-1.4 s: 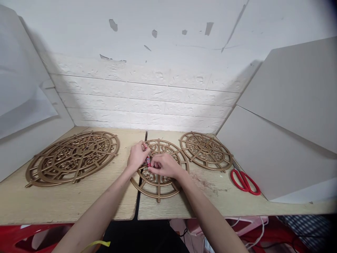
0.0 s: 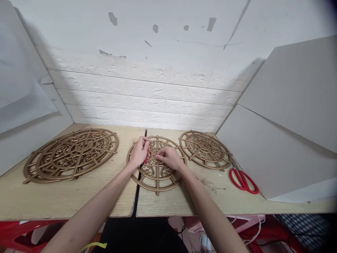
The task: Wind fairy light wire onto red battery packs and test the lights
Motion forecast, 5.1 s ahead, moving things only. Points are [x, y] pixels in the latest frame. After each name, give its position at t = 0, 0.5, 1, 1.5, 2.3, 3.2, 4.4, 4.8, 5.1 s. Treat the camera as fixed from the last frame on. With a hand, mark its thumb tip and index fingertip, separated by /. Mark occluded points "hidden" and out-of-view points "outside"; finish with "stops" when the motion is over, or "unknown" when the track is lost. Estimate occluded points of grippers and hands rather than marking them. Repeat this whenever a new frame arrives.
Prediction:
thin fairy light wire: [155, 157] [153, 152] [158, 140] [171, 138] [174, 139] [174, 136] [166, 140] [170, 139] [162, 139]
left hand: [149, 142]/[149, 142] [151, 142]/[150, 142] [152, 143]/[151, 142] [151, 143]/[151, 142] [152, 143]/[151, 143] [151, 138]/[149, 136] [157, 145]/[159, 141] stops
right hand: [156, 156]/[156, 158] [154, 154]/[154, 155] [157, 146]/[157, 147] [170, 138]/[169, 137] [174, 137]/[179, 125] [175, 136]/[174, 134] [168, 139]/[168, 138] [171, 137]/[172, 136] [164, 141]/[163, 142]

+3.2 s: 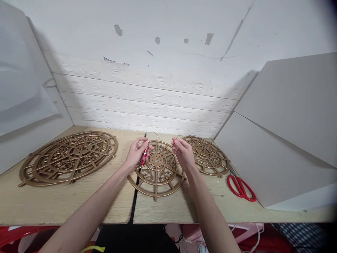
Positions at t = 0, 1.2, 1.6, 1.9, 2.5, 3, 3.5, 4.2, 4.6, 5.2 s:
red cylindrical battery: [144, 157] [147, 161] [146, 161] [147, 160] [149, 150] [148, 149] [148, 150] [147, 150] [147, 148] [154, 148]
thin fairy light wire: [173, 141] [165, 144] [169, 144] [161, 144] [157, 148] [157, 147] [157, 148] [156, 147] stops
left hand: [150, 142]/[148, 141] [157, 149]/[158, 145] [157, 149]/[158, 145] [157, 148]/[159, 144] [157, 148]/[156, 149] [157, 149]/[156, 148] [157, 150]/[158, 149] [157, 150]/[155, 151] [153, 147]/[157, 144] [155, 150]/[158, 143]
right hand: [174, 141]/[173, 139] [168, 144]/[168, 143] [170, 142]/[171, 141] [163, 146]/[162, 147] [158, 151]/[157, 150] [158, 150]/[158, 149] [157, 151]/[157, 151] [158, 150]/[158, 150] [161, 147]/[162, 147] [160, 148]/[160, 148]

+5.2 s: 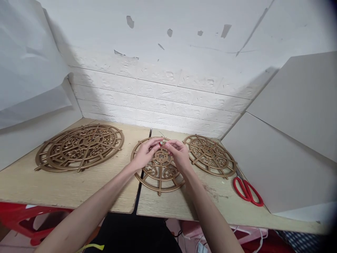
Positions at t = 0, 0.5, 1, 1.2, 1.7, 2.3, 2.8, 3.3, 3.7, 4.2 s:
red cylindrical battery: [160, 144] [161, 144] [161, 146] [161, 146] [155, 159] [155, 157] [154, 153] [151, 149] stops
thin fairy light wire: [164, 141] [164, 141] [164, 141] [164, 141] [165, 141] [165, 141] [165, 140] [166, 143] [157, 153] [156, 152]
left hand: [161, 146]/[164, 140] [161, 147]/[164, 142] [162, 148]/[164, 139] [162, 149]/[165, 143] [162, 148]/[162, 143] [160, 143]/[157, 140] [156, 140]/[153, 139] [149, 139]/[146, 138] stops
right hand: [166, 144]/[166, 144] [164, 145]/[164, 145] [164, 145]/[164, 146] [165, 145]/[164, 146] [174, 139]/[168, 142] [168, 143]/[166, 142] [166, 144]/[166, 142] [168, 147]/[166, 147] [157, 155]/[156, 156] [156, 154]/[156, 155]

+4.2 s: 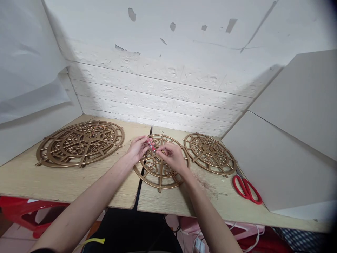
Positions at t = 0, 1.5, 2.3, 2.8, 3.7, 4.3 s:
thin fairy light wire: [157, 149] [153, 151] [153, 153] [154, 152] [155, 152] [170, 144]
left hand: [148, 138]/[147, 137] [151, 139]/[150, 138] [152, 139]/[151, 138] [152, 139]/[149, 137] [151, 137]/[148, 135] [158, 145]/[160, 147]
right hand: [157, 151]/[157, 152] [155, 156]/[149, 152] [153, 157]/[148, 153] [154, 157]/[149, 155] [157, 154]/[154, 145] [186, 145]/[181, 141]

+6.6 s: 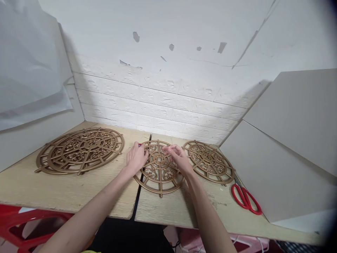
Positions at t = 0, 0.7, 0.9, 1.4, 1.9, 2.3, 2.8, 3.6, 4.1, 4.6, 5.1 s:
red cylindrical battery: [140, 145] [139, 159] [138, 156] [145, 142] [145, 142] [147, 145] [146, 144] [149, 146] [151, 148] [151, 150] [151, 151]
thin fairy light wire: [163, 149] [159, 157] [168, 149] [175, 145] [162, 143] [160, 152] [166, 149] [174, 144] [165, 147] [161, 151] [161, 152]
left hand: [147, 150]/[146, 146] [147, 146]/[146, 140] [143, 145]/[141, 137] [150, 141]/[150, 135] [149, 144]/[150, 136] [149, 152]/[155, 155] [149, 151]/[154, 152] [148, 143]/[155, 141] [158, 149]/[159, 143] [160, 151]/[161, 150] [160, 152]/[161, 151]
right hand: [168, 149]/[169, 151] [159, 160]/[158, 160] [165, 151]/[163, 152] [176, 145]/[174, 144] [175, 148]/[174, 144] [163, 159]/[162, 158] [168, 150]/[167, 151] [179, 145]/[181, 142] [167, 150]/[167, 148] [161, 154]/[160, 153] [161, 154]/[161, 153]

